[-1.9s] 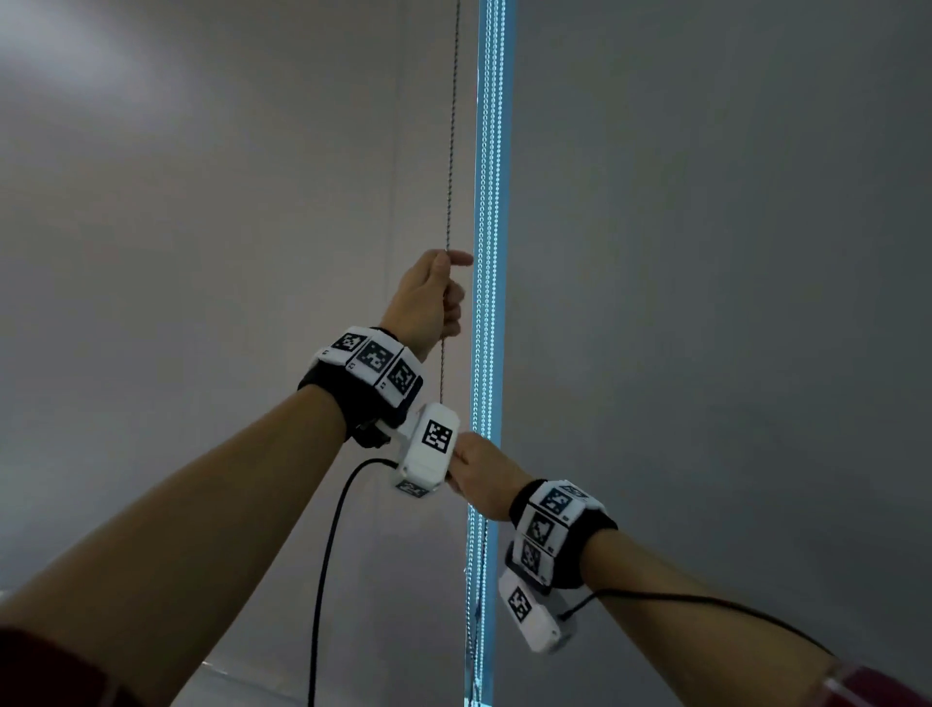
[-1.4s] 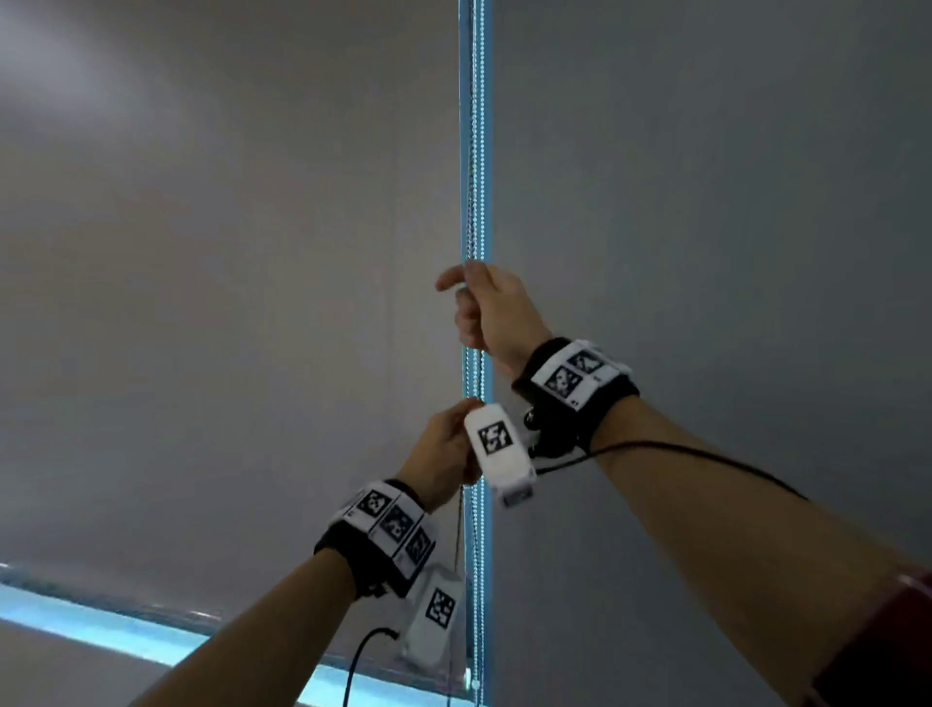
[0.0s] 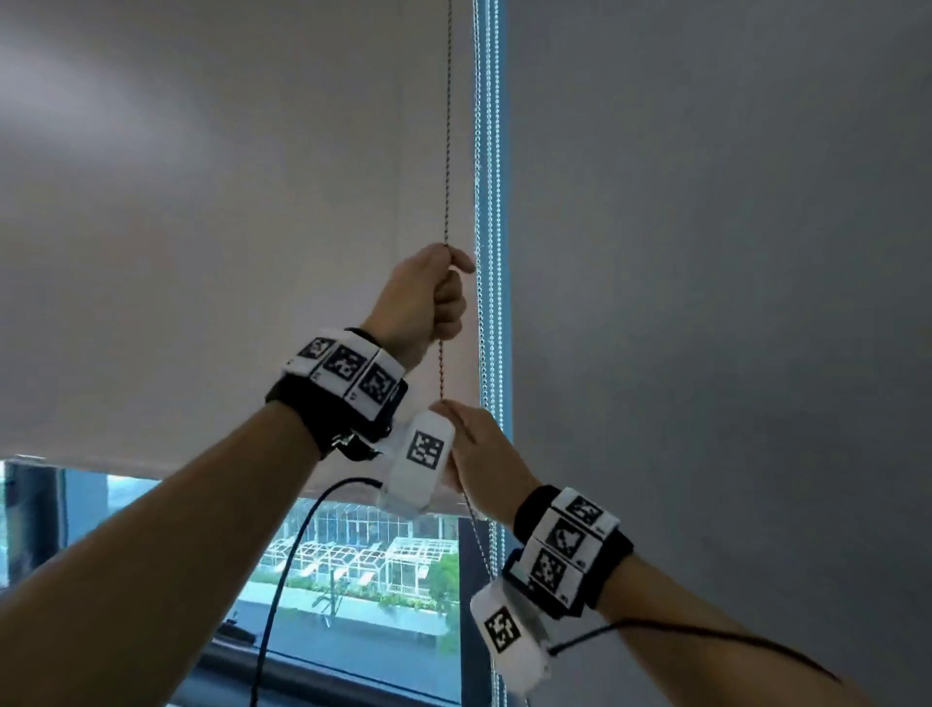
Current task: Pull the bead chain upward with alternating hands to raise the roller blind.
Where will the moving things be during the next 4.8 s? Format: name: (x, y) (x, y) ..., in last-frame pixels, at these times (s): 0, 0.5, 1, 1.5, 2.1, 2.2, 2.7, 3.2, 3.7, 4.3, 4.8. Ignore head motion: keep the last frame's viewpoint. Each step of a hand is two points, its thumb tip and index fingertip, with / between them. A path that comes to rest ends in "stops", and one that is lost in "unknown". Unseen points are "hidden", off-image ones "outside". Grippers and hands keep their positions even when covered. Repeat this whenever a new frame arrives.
metal bead chain: (441, 364) (447, 335) (404, 314) (449, 270) (424, 218) (426, 220) (422, 220) (425, 191) (436, 165) (448, 187) (448, 169)
gray-beige roller blind: (233, 241) (219, 157) (231, 84) (230, 6) outside outside outside outside outside outside outside
left hand: (446, 252)/(469, 268) (453, 411)/(469, 420) (418, 190)/(432, 213) (442, 319)/(456, 340) (427, 171)/(437, 196) (436, 197)/(442, 226) (410, 244)/(444, 257) (430, 153)/(441, 178) (425, 230)/(454, 238) (449, 158)/(451, 192) (460, 280)/(471, 297)
right hand: (434, 408)/(427, 447) (433, 207)/(417, 239) (395, 385)/(386, 418) (440, 195)/(422, 225) (458, 283)/(414, 263) (471, 190)/(430, 182) (417, 224)/(385, 247) (433, 274)/(396, 267) (434, 167)/(407, 197) (417, 320)/(402, 338) (442, 127)/(411, 150)

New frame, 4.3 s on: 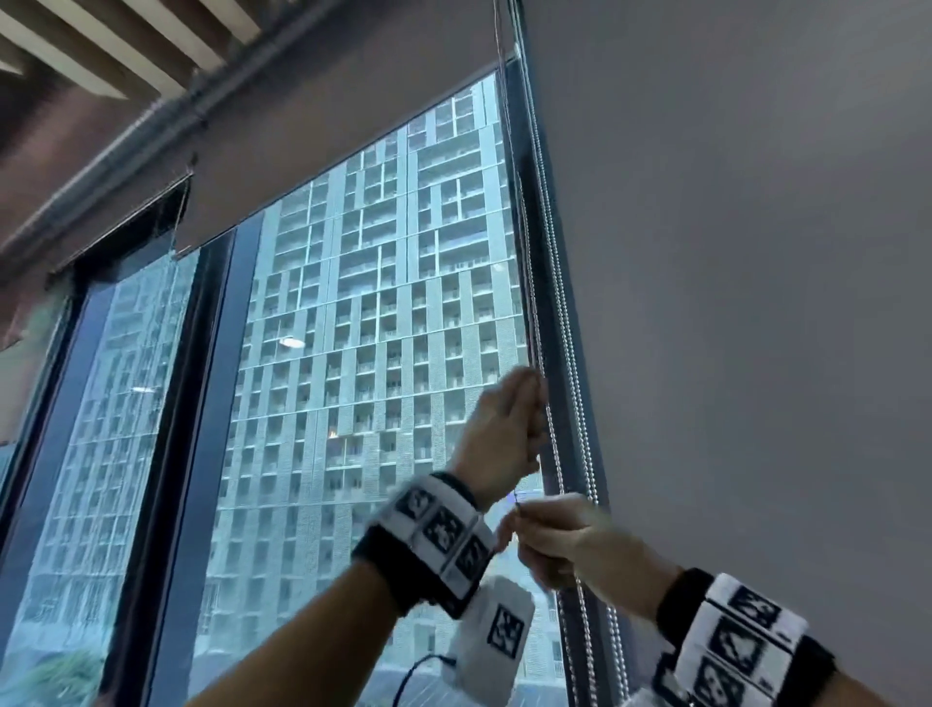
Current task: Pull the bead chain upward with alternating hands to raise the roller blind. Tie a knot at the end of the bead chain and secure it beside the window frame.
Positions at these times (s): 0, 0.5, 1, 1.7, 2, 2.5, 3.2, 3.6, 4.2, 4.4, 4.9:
metal bead chain: (533, 394) (532, 379) (492, 377) (507, 365) (512, 371) (501, 390) (550, 509) (563, 559) (529, 598) (535, 682) (512, 596)
gray-beige roller blind: (342, 95) (331, 79) (323, 63) (307, 43) (312, 35) (314, 44) hidden hidden hidden hidden hidden
left hand: (533, 373)/(539, 405) (556, 485)/(570, 503) (494, 328)/(516, 335) (519, 432)/(528, 453) (498, 432)/(525, 426) (487, 398)/(522, 409) (549, 479)/(561, 490) (565, 525)/(570, 542) (601, 654)/(607, 659) (537, 663)/(496, 683) (490, 582)/(530, 559)
right hand: (514, 527)/(501, 551) (525, 350)/(500, 373) (494, 482)/(481, 521) (505, 343)/(481, 358) (515, 376)/(493, 405) (496, 404)/(480, 435) (532, 526)/(521, 545) (557, 589)/(545, 576) (536, 694)/outside (576, 706)/outside (499, 651)/(513, 706)

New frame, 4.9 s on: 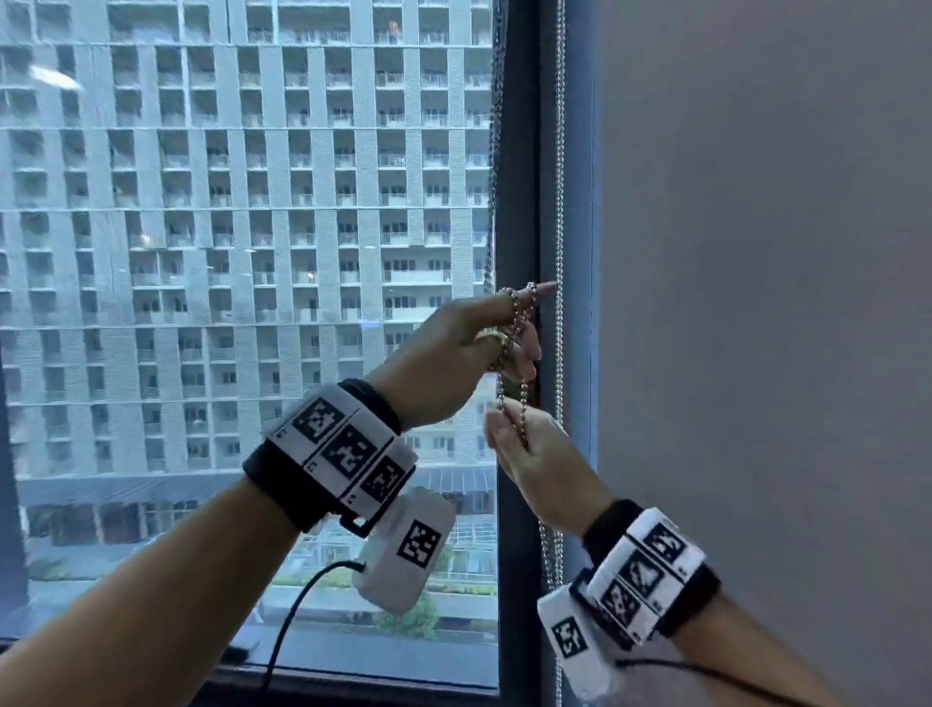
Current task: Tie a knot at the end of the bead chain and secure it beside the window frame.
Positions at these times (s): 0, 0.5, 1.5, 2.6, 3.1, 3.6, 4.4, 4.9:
metal bead chain: (513, 357) (549, 330) (503, 361) (503, 358) (509, 359) (500, 356) (462, 349) (510, 367)
left hand: (499, 341)/(544, 318) (553, 324)/(618, 286) (489, 346)/(493, 336) (500, 345)/(506, 338) (493, 350)/(508, 326) (487, 354)/(501, 267) (449, 352)/(453, 264) (507, 368)/(523, 284)
right hand: (487, 409)/(501, 450) (499, 376)/(499, 410) (529, 377)/(539, 398) (497, 331)/(503, 343) (511, 342)/(527, 357) (520, 345)/(518, 363) (606, 272)/(591, 265) (504, 381)/(493, 394)

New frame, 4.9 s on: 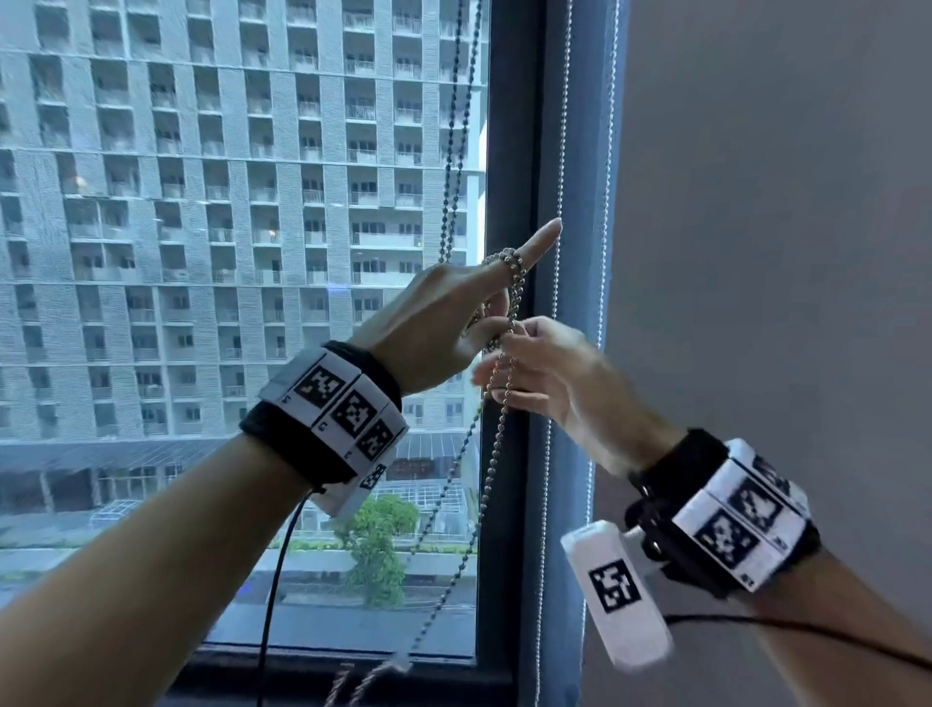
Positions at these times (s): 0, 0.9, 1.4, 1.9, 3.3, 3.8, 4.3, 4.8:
metal bead chain: (510, 324) (501, 285) (500, 343) (495, 318) (495, 324) (492, 326) (524, 331) (556, 324)
left hand: (505, 326)/(529, 225) (417, 249)/(414, 287) (465, 262)/(475, 282) (489, 251)/(498, 278) (504, 275)/(509, 256) (495, 277)/(502, 262) (486, 300)/(506, 293) (405, 338)/(421, 354)
right hand: (505, 339)/(488, 356) (588, 305)/(603, 336) (534, 341)/(534, 380) (477, 328)/(468, 368) (467, 368)/(455, 397) (477, 359)/(466, 404) (506, 355)/(488, 385) (513, 344)/(587, 396)

